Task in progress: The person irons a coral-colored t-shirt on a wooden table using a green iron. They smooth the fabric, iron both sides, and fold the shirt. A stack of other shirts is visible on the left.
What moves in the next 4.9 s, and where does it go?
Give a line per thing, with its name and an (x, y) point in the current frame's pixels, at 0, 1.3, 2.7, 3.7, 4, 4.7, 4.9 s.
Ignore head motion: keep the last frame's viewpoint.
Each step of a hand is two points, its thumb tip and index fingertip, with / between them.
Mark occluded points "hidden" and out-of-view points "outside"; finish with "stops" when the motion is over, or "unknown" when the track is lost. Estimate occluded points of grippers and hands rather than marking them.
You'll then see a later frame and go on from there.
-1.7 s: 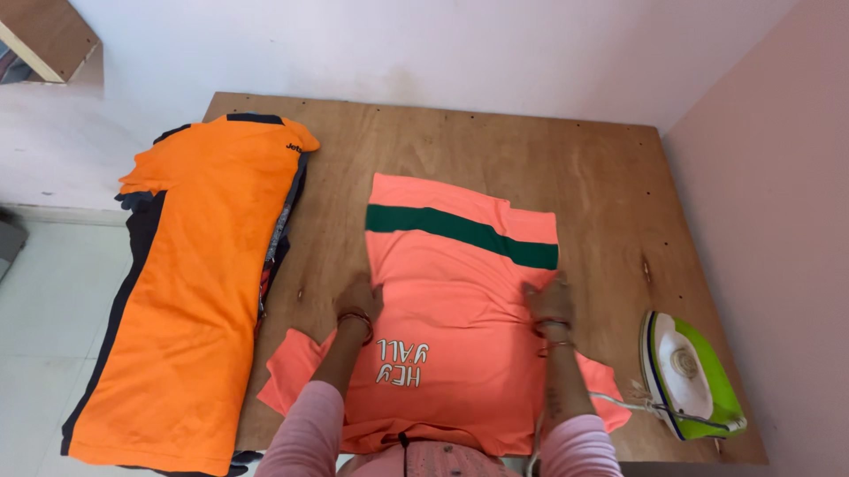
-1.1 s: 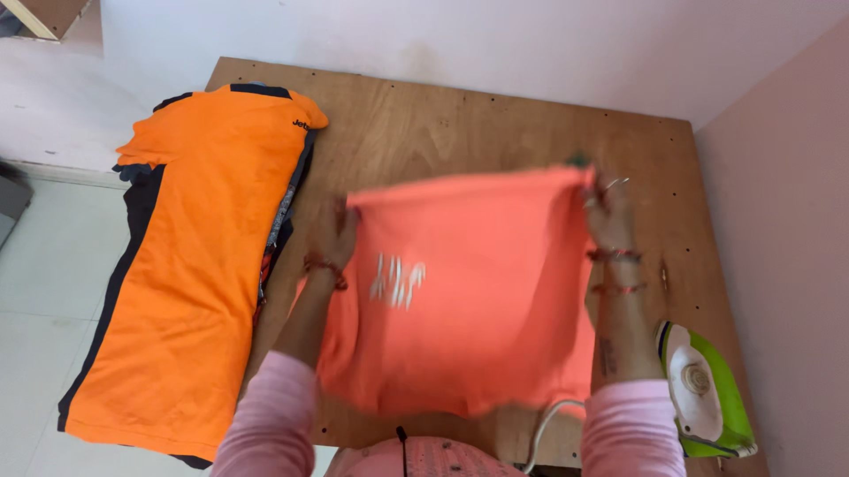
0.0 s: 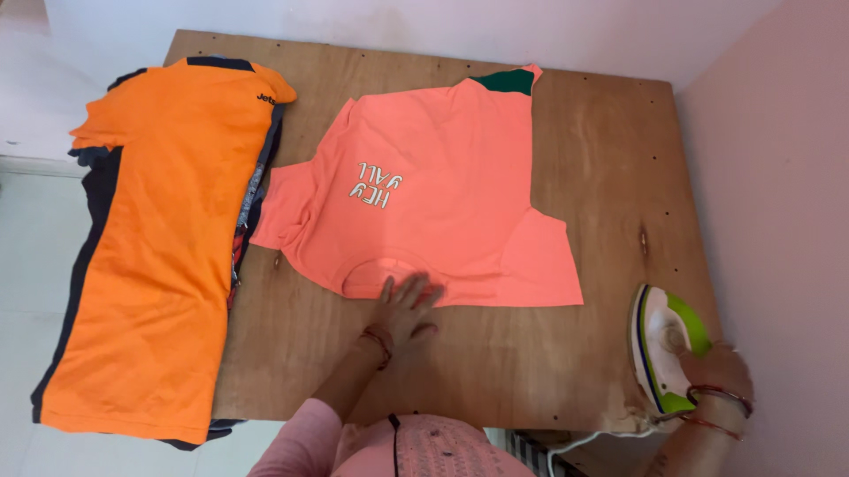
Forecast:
coral t-shirt: (438, 179) (438, 179) (438, 179) (440, 226) (448, 241) (523, 80) (546, 83)
green and white iron: (671, 350) (476, 311) (561, 292) (583, 325) stops
left hand: (431, 323)/(431, 285) (430, 347)/(425, 321) (431, 342)/(422, 320) (477, 385)/(477, 371) (356, 352)/(349, 312) (331, 90)/(309, 16) (345, 170)/(342, 104)
right hand: (677, 341)/(722, 344) (477, 286)/(496, 287) (561, 260)/(575, 270) (466, 352)/(489, 298) (522, 334)/(508, 323) (635, 106)/(643, 77) (693, 94)/(699, 58)

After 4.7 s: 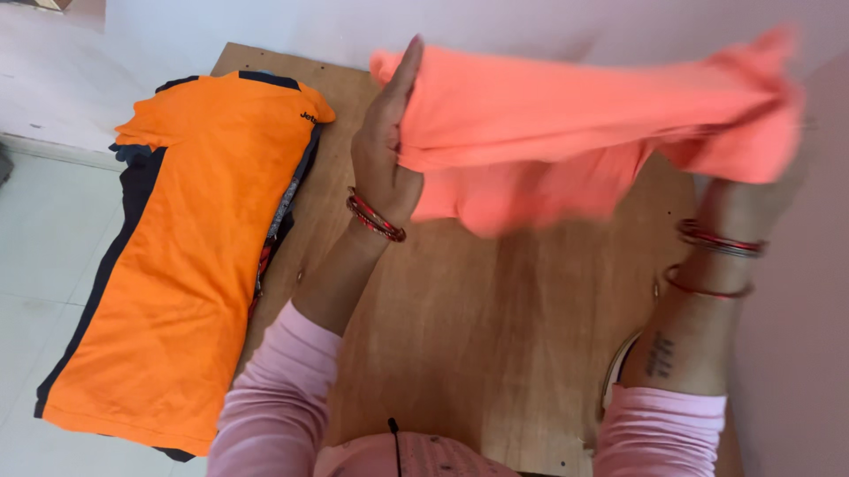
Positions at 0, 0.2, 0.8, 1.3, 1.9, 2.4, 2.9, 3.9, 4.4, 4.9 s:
coral t-shirt: (570, 133) (595, 139) (514, 229) stops
green and white iron: (618, 371) (618, 371) (618, 371) (618, 371) (532, 443) (460, 380) (595, 350) (532, 315) (572, 254) (574, 214)
left hand: (414, 128)/(408, 63) (415, 201)/(428, 144) (405, 378)/(415, 367) (415, 375)/(410, 354) (398, 324)/(398, 317) (432, 333)/(421, 295) (445, 355)/(426, 306) (442, 356)/(427, 311) (441, 353)/(428, 308) (440, 349)/(425, 305)
right hand: (678, 171)/(688, 146) (739, 169)/(747, 137) (565, 340)/(600, 319) (664, 397)/(694, 395) (537, 416)/(538, 396) (447, 348)/(461, 341) (595, 326)/(594, 340) (506, 297)/(515, 290) (545, 251)/(544, 260) (555, 216)/(560, 227)

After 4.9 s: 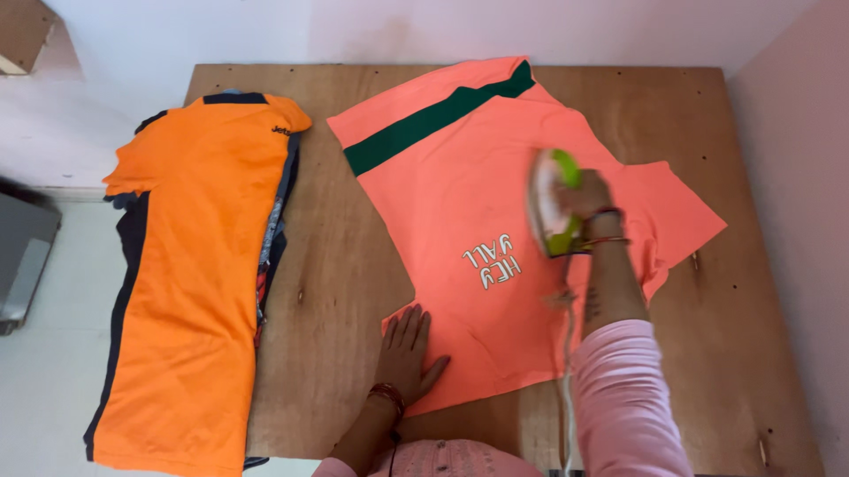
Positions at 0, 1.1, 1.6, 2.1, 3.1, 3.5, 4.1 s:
coral t-shirt: (497, 212) (483, 289) (483, 282) stops
green and white iron: (557, 203) (608, 410) (551, 373) (534, 315) (431, 278) (543, 210) (406, 235)
left hand: (445, 358)/(423, 314) (419, 442)/(414, 422) (430, 393)/(406, 342) (424, 389)/(397, 344) (409, 310)/(385, 273) (408, 304)/(381, 268) (406, 302)/(380, 265)
right hand: (554, 190)/(562, 200) (611, 388)/(620, 405) (552, 352)/(565, 358) (531, 289)/(536, 304) (428, 265)/(441, 257) (536, 192)/(543, 204) (398, 229)/(410, 219)

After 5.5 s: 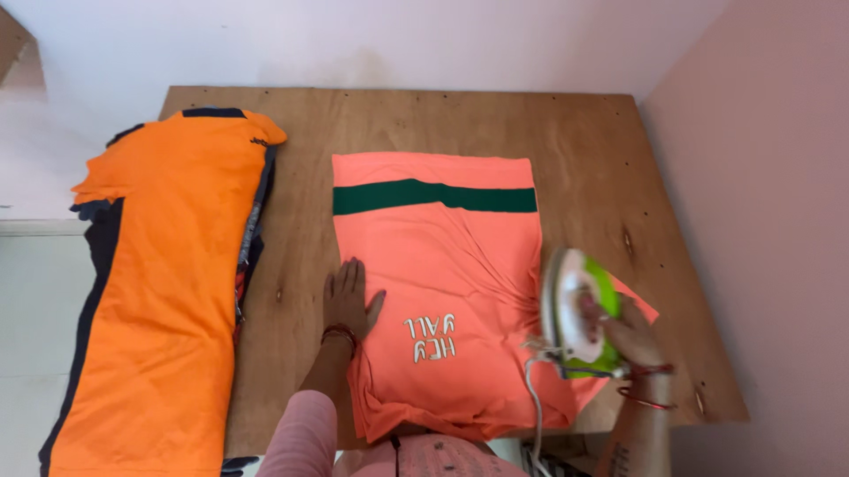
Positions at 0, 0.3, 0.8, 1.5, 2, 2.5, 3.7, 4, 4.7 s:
coral t-shirt: (448, 285) (448, 285) (461, 316) (408, 321) (440, 359) (513, 40) (433, 207) (436, 229) (437, 251)
green and white iron: (584, 314) (664, 365) (691, 373) stops
left hand: (381, 291)/(357, 261) (406, 308)/(376, 276) (384, 368)/(379, 360) (313, 309)/(302, 308) (362, 317)/(359, 314) (322, 25)/(309, 3) (343, 334)/(344, 324) (344, 365)/(348, 359) (389, 372)/(368, 323)
right hand: (587, 302)/(588, 313) (678, 341)/(678, 344) (699, 347)/(751, 358) (447, 283)/(461, 258) (503, 333)/(493, 318) (728, 46)/(729, 38) (535, 294)/(531, 278) (568, 339)/(570, 335) (697, 355)/(753, 362)

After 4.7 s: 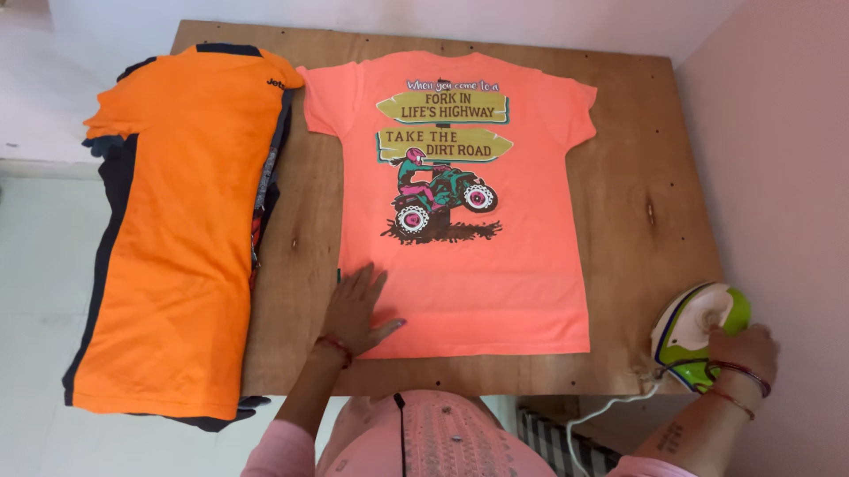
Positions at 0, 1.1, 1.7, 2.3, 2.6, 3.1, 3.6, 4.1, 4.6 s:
coral t-shirt: (458, 205) (458, 205) (458, 205) (460, 213) (459, 207) (395, 237) (370, 227) (396, 249) (444, 243)
green and white iron: (700, 335) (507, 227) (532, 239) (629, 295) (638, 290) stops
left hand: (400, 323)/(381, 275) (388, 331)/(350, 289) (421, 309)/(379, 263) (475, 333)/(465, 268) (464, 297)/(468, 286) (368, 316)/(349, 309) (403, 326)/(398, 301) (400, 332)/(394, 324) (329, 364)/(330, 336)
right hand: (705, 321)/(761, 328) (505, 216)/(514, 213) (532, 230)/(548, 229) (636, 292)/(649, 283) (625, 272)/(652, 247) (473, 243)/(518, 221) (438, 212)/(440, 199) (502, 185)/(496, 169) (552, 165)/(559, 160)

